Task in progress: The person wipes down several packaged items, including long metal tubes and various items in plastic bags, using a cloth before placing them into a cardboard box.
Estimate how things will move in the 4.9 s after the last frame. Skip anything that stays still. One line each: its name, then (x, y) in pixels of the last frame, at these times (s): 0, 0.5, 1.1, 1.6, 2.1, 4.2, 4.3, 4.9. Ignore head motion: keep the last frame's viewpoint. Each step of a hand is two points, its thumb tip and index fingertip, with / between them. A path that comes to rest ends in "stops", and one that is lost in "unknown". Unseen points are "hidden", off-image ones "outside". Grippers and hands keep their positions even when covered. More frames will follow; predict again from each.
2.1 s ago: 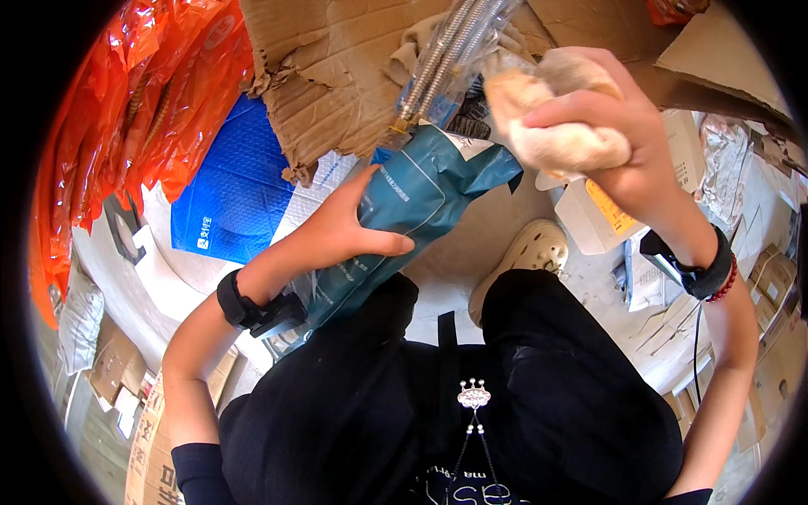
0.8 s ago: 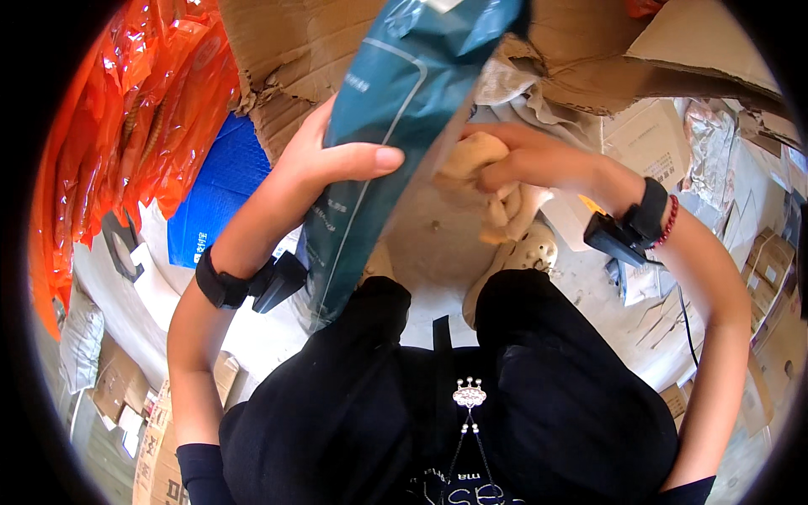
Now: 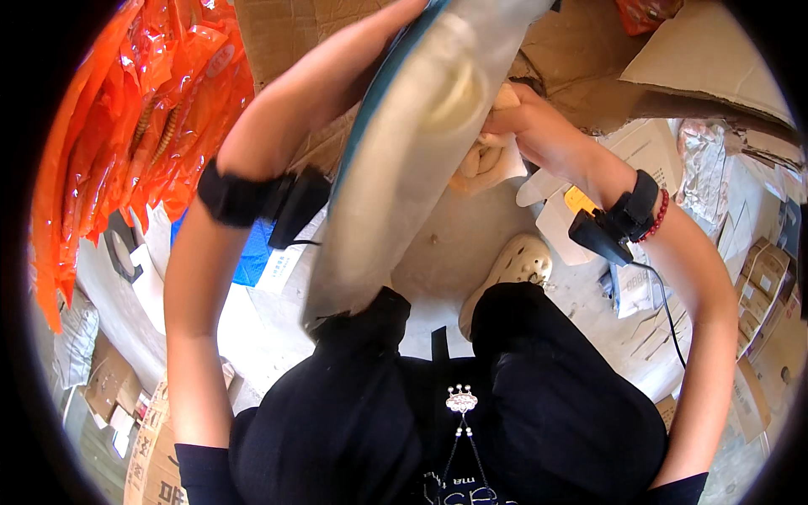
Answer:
beige wiping cloth: (489, 157) (506, 161) (522, 158) (413, 187) (469, 105) (554, 73) (555, 76) (571, 108)
teal and clear bag with white drain pipe: (417, 145) (422, 170) (427, 170) (449, 149) (431, 179) (423, 158) stops
left hand: (407, 7)/(432, 46) (339, 242)/(351, 210) (336, 290)/(340, 238) (351, 279)/(358, 236) (351, 274)/(355, 238) (310, 265)/(313, 238) (310, 265)/(313, 239) (317, 271)/(315, 244)
right hand: (475, 123)/(449, 100) (498, 134)/(488, 126) (521, 169)/(500, 124) (387, 240)/(368, 224) (473, 100)/(451, 82) (555, 64)/(559, 66) (554, 67)/(559, 67) (570, 107)/(570, 100)

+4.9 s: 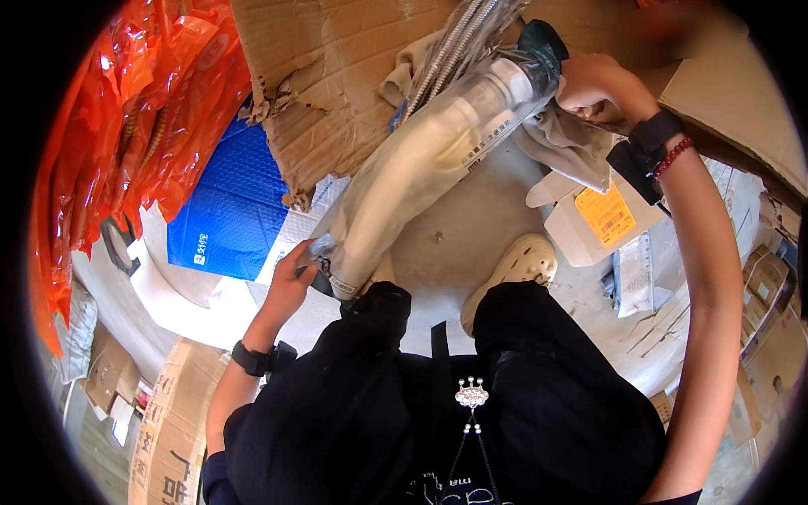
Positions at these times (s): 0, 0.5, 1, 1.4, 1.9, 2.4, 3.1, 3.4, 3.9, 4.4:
beige wiping cloth: (585, 107) (538, 56) (415, 185) (462, 144) (545, 77) (498, 128) (386, 249) (440, 234) (457, 134) (419, 184)
teal and clear bag with white drain pipe: (425, 154) (436, 156) (424, 138) (409, 148) (422, 151) (422, 142) (432, 140) (424, 142) (420, 143) (441, 133)
left hand: (318, 268)/(316, 240) (340, 279)/(335, 247) (339, 275)/(333, 245) (336, 274)/(332, 241) (321, 275)/(321, 251) (355, 282)/(347, 255) (367, 281)/(368, 261) (360, 277)/(359, 258) (360, 279)/(365, 262) (376, 286)/(380, 269)
right hand: (584, 106)/(584, 99) (535, 55)/(548, 35) (431, 223)/(428, 185) (475, 157)/(488, 124) (555, 68)/(578, 66) (506, 110)/(524, 102) (406, 275)/(383, 240) (457, 246)/(448, 212) (460, 156)/(451, 113) (410, 224)/(405, 179)

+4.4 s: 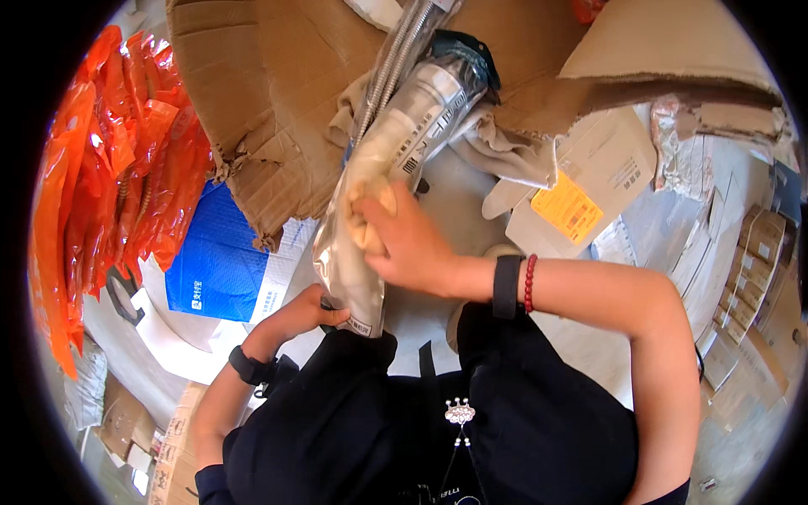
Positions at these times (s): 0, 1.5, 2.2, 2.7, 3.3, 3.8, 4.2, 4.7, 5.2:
beige wiping cloth: (371, 215) (453, 130) (443, 165) (424, 154) (403, 115) (420, 119) (423, 126) (426, 118) (421, 108)
teal and clear bag with white drain pipe: (391, 164) (477, 44) (443, 64) stops
left hand: (352, 314)/(356, 298) (424, 159)/(422, 150) (451, 237)/(435, 140) (425, 189)/(421, 83) (394, 151)/(372, 120) (396, 136)/(394, 127) (397, 136)/(398, 133) (401, 134)/(401, 127) (414, 139)/(396, 108)
right hand: (370, 252)/(356, 212) (463, 185)/(431, 158) (451, 154)/(426, 138) (436, 132)/(407, 119) outside outside outside outside outside

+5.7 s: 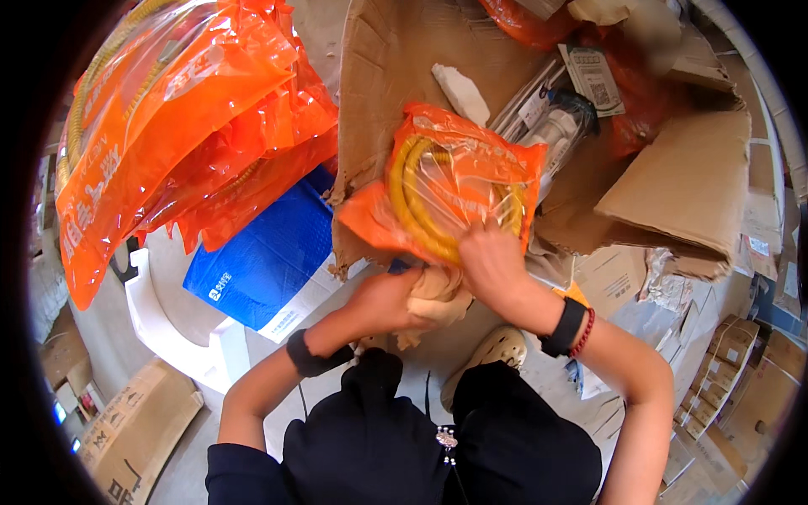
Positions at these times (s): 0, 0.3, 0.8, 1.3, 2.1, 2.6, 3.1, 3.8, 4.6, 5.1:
beige wiping cloth: (433, 299) (422, 346) (423, 249) (424, 282) (405, 267) (411, 311) (478, 274) (459, 322) (444, 291) (429, 307)
orange bag with coiled yellow hose: (454, 187) (466, 212) (472, 212) (477, 215) (475, 209) (477, 212) (470, 214) stops
left hand: (433, 326)/(422, 279) (413, 373)/(411, 337) (411, 289)/(405, 254) (428, 311)/(425, 286) (411, 293)/(392, 263) (395, 339)/(394, 310) (464, 310)/(460, 275) (448, 339)/(464, 323) (422, 289)/(436, 277) (394, 317)/(409, 299)
right hand: (475, 261)/(473, 246) (499, 280)/(492, 264) (514, 283)/(514, 274) (524, 281)/(528, 271) (508, 270)/(533, 223) (511, 271)/(543, 214) (535, 266)/(521, 239) (540, 247)/(521, 234) (530, 241)/(505, 238) (530, 237)/(508, 232)

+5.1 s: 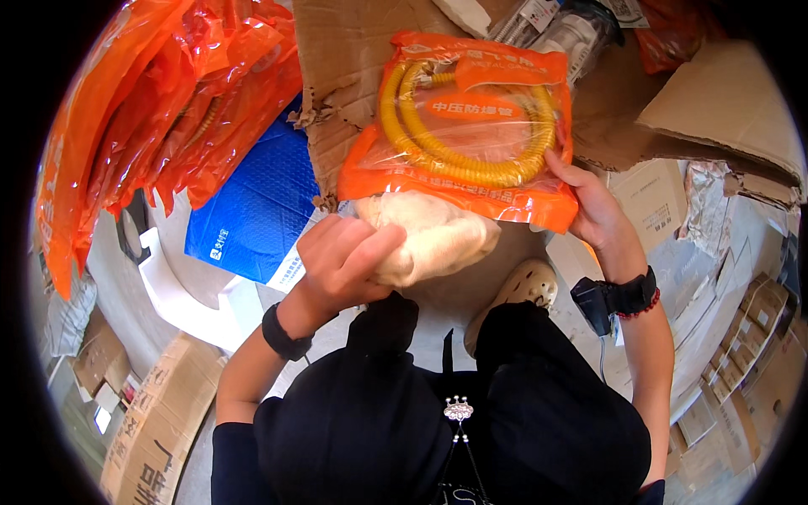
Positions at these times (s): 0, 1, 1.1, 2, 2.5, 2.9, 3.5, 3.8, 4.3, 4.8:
beige wiping cloth: (427, 236) (426, 199) (414, 198) hidden (69, 230) (71, 235) (57, 235) (71, 204) (55, 314) (321, 143)
orange bag with coiled yellow hose: (467, 126) (484, 109) (494, 106) hidden (77, 130) (79, 136) hidden hidden hidden hidden
left hand: (388, 251)/(397, 227) (412, 235)/(403, 185) (402, 228)/(392, 170) unknown
right hand: (551, 149)/(524, 146) (539, 154)/(529, 140) (547, 153)/(537, 134) unknown

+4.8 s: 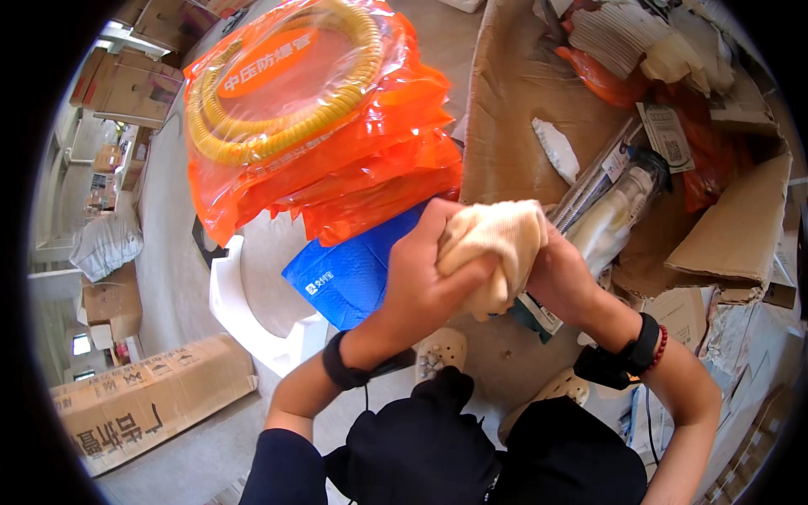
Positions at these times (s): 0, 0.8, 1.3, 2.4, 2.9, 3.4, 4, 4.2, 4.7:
beige wiping cloth: (492, 250) (557, 268) (581, 243) (562, 240) (559, 239) (559, 234) (574, 255) (583, 266) (584, 258)
orange plastic hose bag: (603, 78) (603, 78) (603, 78) (600, 82) (601, 88) (600, 79) (568, 146) (585, 167) (516, 191)
left hand: (491, 253)/(474, 221) (556, 258)/(547, 237) (559, 239)/(557, 218) (561, 65)/(548, 49) (566, 79)/(557, 67) (577, 65)/(574, 45) (540, 143)/(538, 122) (545, 164)/(546, 144) (438, 256)/(422, 240)
right hand: (538, 201)/(484, 213) (563, 263)/(559, 241) (582, 230)/(589, 219) (580, 225)/(581, 233) (579, 224)/(580, 233) (580, 215)/(582, 220) (588, 248)/(588, 242) (597, 258)/(595, 247) (588, 257)/(591, 240)

